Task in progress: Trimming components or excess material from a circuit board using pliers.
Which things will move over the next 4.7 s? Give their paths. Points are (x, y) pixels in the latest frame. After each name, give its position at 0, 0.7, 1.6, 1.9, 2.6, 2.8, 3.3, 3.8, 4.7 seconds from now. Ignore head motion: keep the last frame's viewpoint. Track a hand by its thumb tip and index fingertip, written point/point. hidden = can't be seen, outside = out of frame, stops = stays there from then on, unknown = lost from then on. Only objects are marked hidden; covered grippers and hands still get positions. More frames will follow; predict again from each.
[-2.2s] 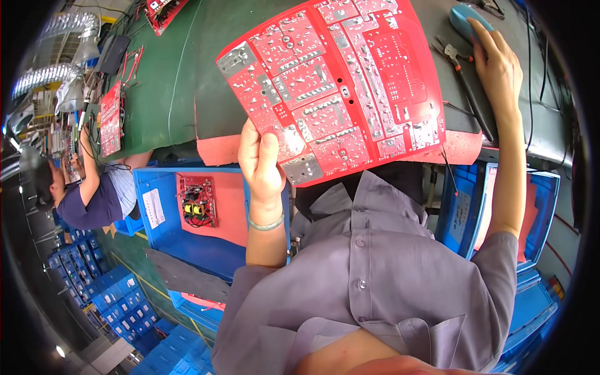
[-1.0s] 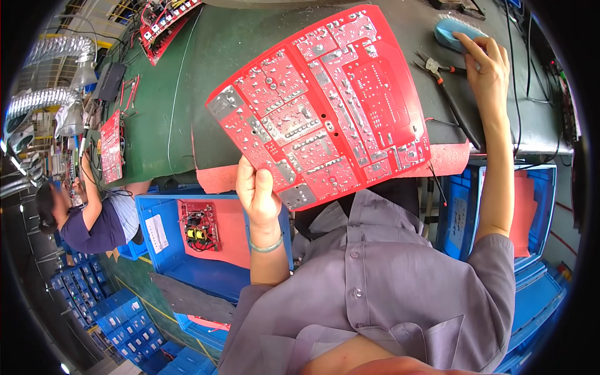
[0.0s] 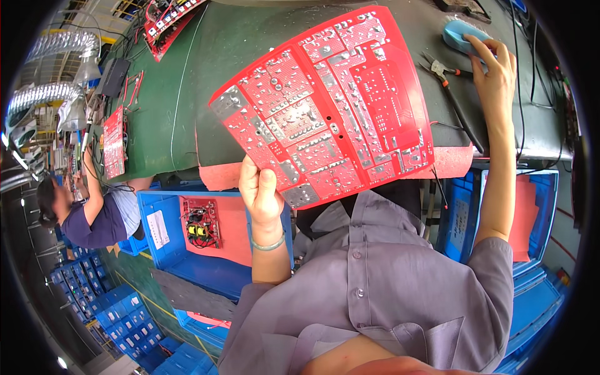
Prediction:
red circuit board: (326, 112) hidden (324, 116) (326, 115) (320, 115) (319, 116) (315, 120) (309, 128) (320, 122)
black and orange cutting pliers: (447, 87) (447, 87) (447, 87) (447, 87) (447, 87) (454, 102) (430, 95) (276, 112) (446, 48)
right hand: (476, 53)/(469, 33) (478, 55)/(471, 34) (477, 51)/(471, 33) (479, 51)/(471, 30) (472, 106)/(468, 69) (469, 113)/(470, 72) (460, 101)/(457, 59) (331, 108)/(315, 69) (451, 57)/(463, 32)

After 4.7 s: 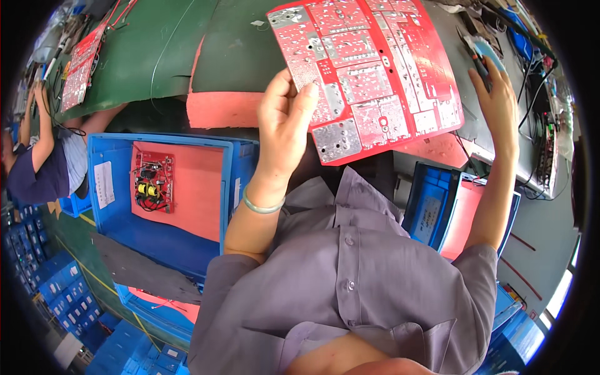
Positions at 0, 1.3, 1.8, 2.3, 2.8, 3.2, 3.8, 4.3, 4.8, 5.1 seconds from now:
red circuit board: (369, 73) (423, 62) (364, 63) (112, 26) (49, 68) (64, 75) (69, 70) (73, 66) stops
red circuit board: (154, 181) (154, 181) (154, 181) (154, 181) (154, 181) (154, 181) (151, 189) (151, 173) (145, 186) (111, 195)
black and orange cutting pliers: (478, 61) (472, 82) (468, 73) (471, 76) (471, 76) (470, 74) (476, 73) (477, 80) (463, 78) (465, 76)
left hand: (312, 82)/(313, 62) (337, 59)/(329, 25) (301, 51)/(311, 56) (109, 95)/(112, 80) (45, 93)/(50, 84) (63, 94)/(68, 88) (128, 169)/(132, 170) (155, 161)/(152, 161) (141, 178)/(138, 177) (93, 190)/(99, 180)
right hand: (472, 69)/(485, 56) (466, 82)/(472, 70) (468, 81)/(470, 67) (472, 82)/(473, 71) (473, 82)/(475, 72) (476, 86)/(477, 77) (479, 78)/(478, 69) (480, 86)/(480, 76) (472, 92)/(476, 84) (471, 89)/(474, 79)

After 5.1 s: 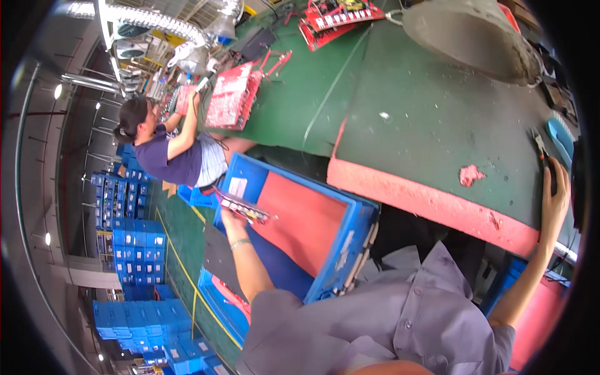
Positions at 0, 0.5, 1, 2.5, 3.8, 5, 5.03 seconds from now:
red circuit board: (244, 207) (509, 287) (434, 188) (460, 178) stops
black and orange cutting pliers: (544, 155) (539, 158) (539, 158) (539, 158) (537, 155) (504, 193) (504, 194)
left hand: (222, 197)/(230, 192) (269, 208)/(261, 170) (388, 160)/(394, 134) (419, 158)/(427, 142) (415, 153)/(426, 141) (420, 151)/(432, 143) (420, 151)/(432, 143)
right hand: (548, 169)/(552, 156) (537, 195)/(541, 169) (501, 225)/(495, 195) (545, 214)/(551, 192) (540, 170)/(548, 142) (533, 199)/(518, 172) (532, 200)/(518, 173)

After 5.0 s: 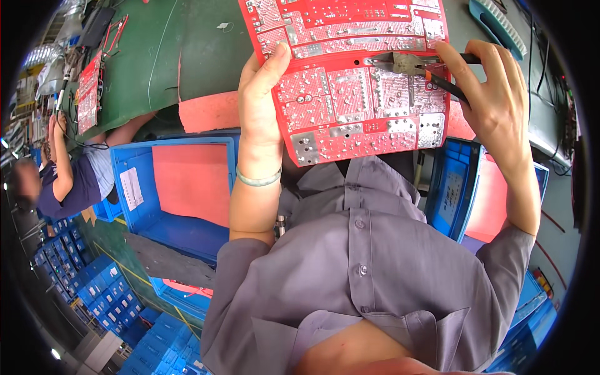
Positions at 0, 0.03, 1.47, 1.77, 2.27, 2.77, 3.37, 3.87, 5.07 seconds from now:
red circuit board: (354, 66) (354, 66) hidden (352, 68) (348, 69) (347, 65) (349, 62) (361, 53) (392, 64)
black and orange cutting pliers: (427, 69) (426, 70) (426, 71) (427, 70) (423, 66) (441, 67) (478, 99) (476, 102) (482, 113)
right hand: (470, 76)/(442, 42) (470, 77)/(442, 42) (459, 74)/(440, 47) (459, 76)/(434, 40) (469, 71)/(435, 32) (479, 86)/(453, 41) (468, 133)/(454, 93) (468, 139)/(440, 91) (462, 144)/(464, 99)

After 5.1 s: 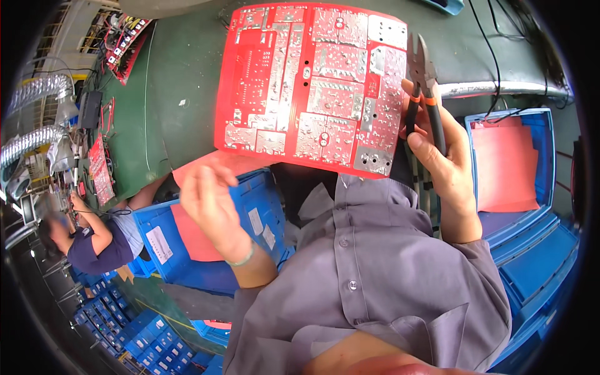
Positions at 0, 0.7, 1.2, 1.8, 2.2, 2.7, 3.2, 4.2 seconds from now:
red circuit board: (314, 89) (300, 117) (229, 99) (234, 115) (239, 119) (231, 122) (250, 121) (272, 126)
black and orange cutting pliers: (423, 94) (418, 88) (379, 45) (312, 44) (327, 53) (306, 105) (383, 55) (360, 16)
left hand: (203, 171)/(212, 156) (239, 159)/(232, 139) (198, 169)/(180, 152) (219, 189)/(190, 175) (231, 201)/(195, 190) (228, 199)/(195, 185) (189, 169)/(194, 152) (204, 134)/(215, 127)
right hand: (410, 137)/(407, 86) (414, 115)/(414, 66) (389, 85)/(376, 23) (334, 81)/(320, 12) (352, 96)/(330, 24) (349, 106)/(298, 71) (415, 78)/(389, 31) (381, 39)/outside

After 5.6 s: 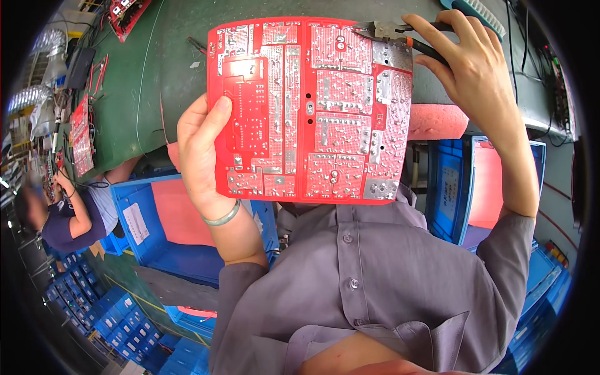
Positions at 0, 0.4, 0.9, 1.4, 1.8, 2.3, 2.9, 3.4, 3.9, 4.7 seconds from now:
black and orange cutting pliers: (403, 36) (399, 40) (406, 20) (394, 23) (388, 32) (389, 33) (391, 18) (374, 29) (381, 19) (362, 23)
right hand: (426, 52)/(406, 14) (415, 60)/(426, 25) (418, 40)/(430, 17) (441, 37)/(422, 11) (441, 42)/(415, 11) (430, 34)/(420, 20) (435, 21)/(418, 5) (423, 32)/(408, 14) (423, 20)/(406, 4) (411, 20)/(386, 3)

